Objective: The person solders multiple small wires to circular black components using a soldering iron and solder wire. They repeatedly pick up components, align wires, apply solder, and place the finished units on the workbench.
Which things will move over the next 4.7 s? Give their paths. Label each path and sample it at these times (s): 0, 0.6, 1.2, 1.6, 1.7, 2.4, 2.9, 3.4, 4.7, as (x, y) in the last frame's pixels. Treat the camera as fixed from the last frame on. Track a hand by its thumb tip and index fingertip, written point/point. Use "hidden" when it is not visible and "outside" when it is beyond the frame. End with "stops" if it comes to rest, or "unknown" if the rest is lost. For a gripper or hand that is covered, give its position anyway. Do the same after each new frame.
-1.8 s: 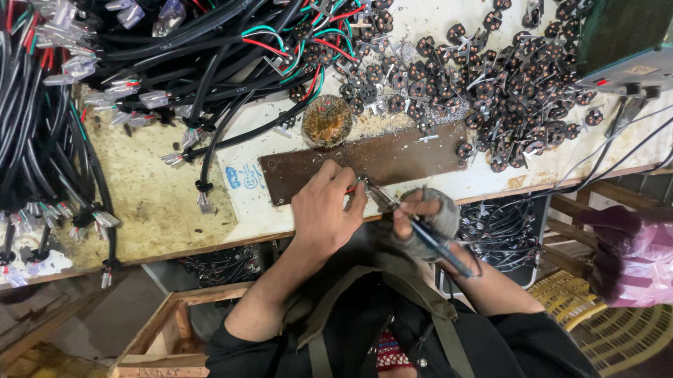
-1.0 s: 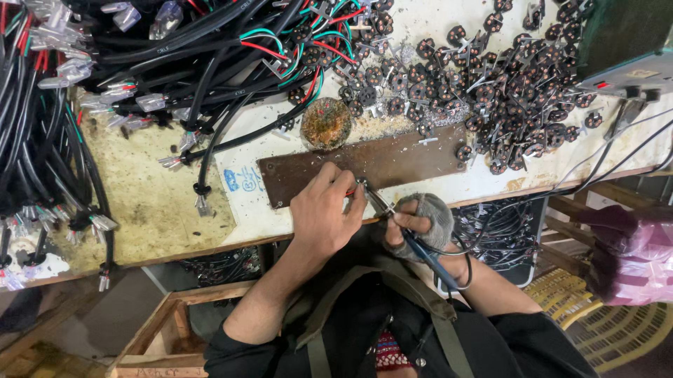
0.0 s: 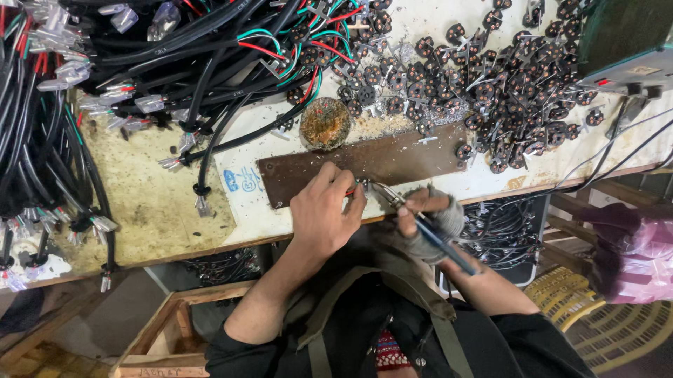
blue-handled soldering iron: (424, 228) (471, 115) (420, 201) (422, 207) (407, 208) (412, 197) (408, 199) (412, 196) (439, 187)
black cable with red and green wires: (349, 192) (350, 192) (350, 190) (349, 191) (349, 191) (352, 191) (351, 186) hidden (223, 77)
round black component with metal bracket: (363, 184) (361, 186) (362, 183) (361, 183) (360, 184) (362, 185) (359, 183) hidden (315, 108)
left hand: (361, 188)/(349, 191) (363, 190)/(350, 194) (363, 189)/(350, 192) (362, 188)/(350, 190) (362, 188)/(350, 190) (362, 190)/(349, 191) (362, 191)/(346, 191) (257, 151)/(246, 118) (348, 247)/(338, 235)
right hand: (398, 209)/(413, 204) (449, 83)/(479, 72) (399, 183)/(412, 174) (419, 177)/(410, 155) (404, 175)/(400, 160) (374, 183)/(405, 165) (371, 185)/(402, 168) (370, 179)/(403, 167) (400, 176)/(432, 162)

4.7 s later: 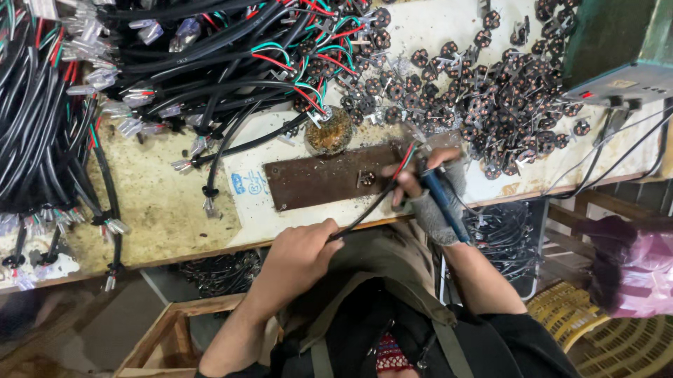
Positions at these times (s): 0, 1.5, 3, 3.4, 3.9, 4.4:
blue-handled soldering iron: (435, 187) (420, 190) (408, 211) (424, 231) (425, 226) (420, 230)
black cable with red and green wires: (360, 218) (356, 202) (337, 196) (344, 193) stops
left hand: (350, 243)/(340, 232) (358, 193)/(356, 188) (359, 191)/(353, 186) (365, 192)/(358, 187) stops
right hand: (399, 176)/(428, 164) (376, 194)/(407, 168) (379, 203)/(411, 177) (397, 214)/(410, 207) (397, 208)/(411, 204) (396, 207)/(406, 206)

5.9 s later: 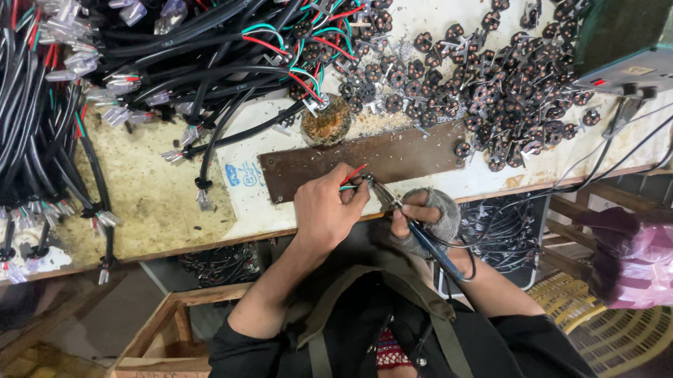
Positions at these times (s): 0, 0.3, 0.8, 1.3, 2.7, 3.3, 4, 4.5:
blue-handled soldering iron: (419, 233) (414, 219) (416, 191) (421, 198) (427, 196) (402, 204) stops
black cable with red and green wires: (344, 185) (346, 185) (349, 190) (339, 190) (317, 176) (342, 207) (348, 187) (347, 188)
round black component with metal bracket: (367, 180) (368, 180) (361, 186) (363, 185) (343, 177) (367, 182) stops
left hand: (367, 185)/(356, 183) (367, 185)/(356, 184) (366, 192)/(356, 183) (363, 192)/(355, 181) (336, 163)/(329, 175) (365, 195)/(370, 193) (363, 183)/(351, 187) (360, 184)/(354, 187)
right hand: (402, 210)/(412, 204) (394, 205)/(411, 193) (370, 177)/(406, 160) (379, 190)/(412, 171) (381, 188)/(418, 169) (380, 199)/(394, 179) (380, 195)/(405, 165) (376, 191)/(393, 179)

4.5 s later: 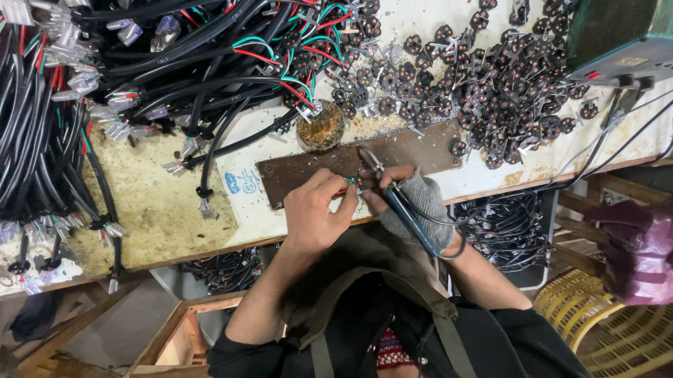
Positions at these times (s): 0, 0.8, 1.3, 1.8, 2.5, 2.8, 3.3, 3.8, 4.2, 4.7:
blue-handled soldering iron: (400, 206) (420, 223) (409, 231) (402, 239) (421, 227) (413, 232) (412, 231) (426, 223) (419, 223) (485, 129)
right hand: (370, 194)/(385, 182) (394, 208)/(406, 202) (390, 207)/(399, 206) (383, 216)/(390, 216) (394, 211)/(405, 207) (392, 210)/(401, 205) (393, 208)/(403, 203) (391, 207)/(400, 208) (392, 207)/(405, 200) (458, 95)/(474, 96)

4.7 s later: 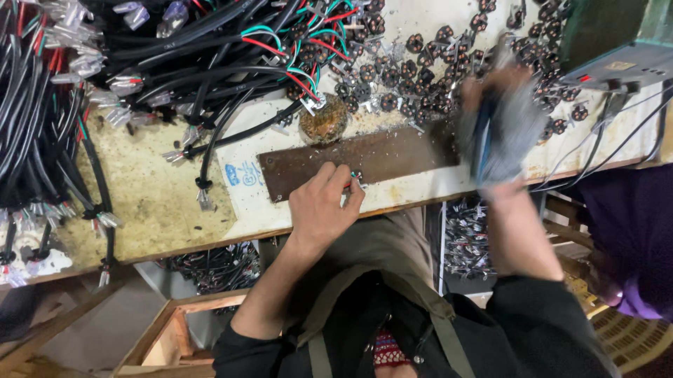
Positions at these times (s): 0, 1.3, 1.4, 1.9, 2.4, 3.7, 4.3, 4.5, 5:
blue-handled soldering iron: (485, 124) (413, 197) (399, 188) (432, 132) (400, 189) (399, 189) (407, 193) (417, 194) (419, 189)
left hand: (354, 180)/(346, 182) (356, 183)/(347, 182) (358, 182)/(348, 180) (356, 183)/(347, 186) (354, 185)/(345, 184) outside (243, 215)/(236, 205) (360, 233)/(358, 222) (360, 198)/(352, 204)
right hand: (460, 91)/(476, 92) (409, 162)/(401, 140) (399, 171)/(395, 151) (409, 133)/(425, 99) (364, 180)/(391, 160) (363, 172)/(393, 158) (378, 185)/(393, 171) (376, 185)/(402, 168) (373, 187)/(408, 163)

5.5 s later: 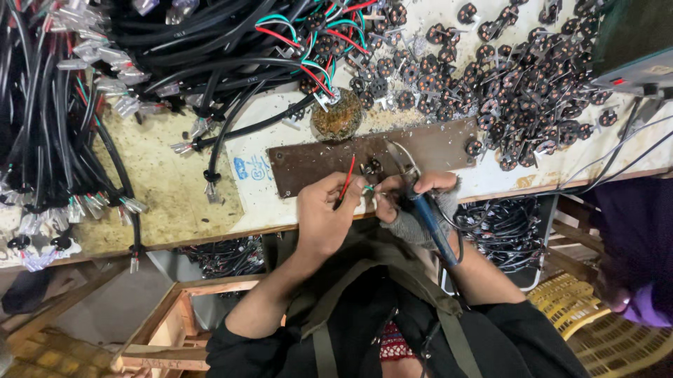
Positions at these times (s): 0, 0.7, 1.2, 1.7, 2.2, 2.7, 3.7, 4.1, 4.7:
blue-handled soldering iron: (424, 207) (427, 188) (416, 198) (416, 204) (438, 221) (419, 198) (429, 223) (417, 227) (430, 220)
black cable with red and green wires: (341, 197) (331, 202) (310, 166) (342, 198) (344, 197) (342, 187) (345, 179) stops
round black component with metal bracket: (371, 167) (371, 167) (374, 169) (377, 180) (377, 180) (375, 169) stops
left hand: (361, 181)/(362, 189) (367, 196)/(364, 186) (330, 145)/(322, 144) (370, 183)/(364, 181) (371, 185)/(364, 182) (370, 176)/(364, 172) (370, 176)/(358, 176) stops
right hand: (376, 201)/(411, 183) (383, 183)/(423, 164) (379, 183)/(410, 168) (386, 193)/(418, 171) (416, 204)/(429, 195) (378, 188)/(412, 169) (409, 203)/(417, 203) (406, 205)/(413, 203) (413, 195)/(424, 193)

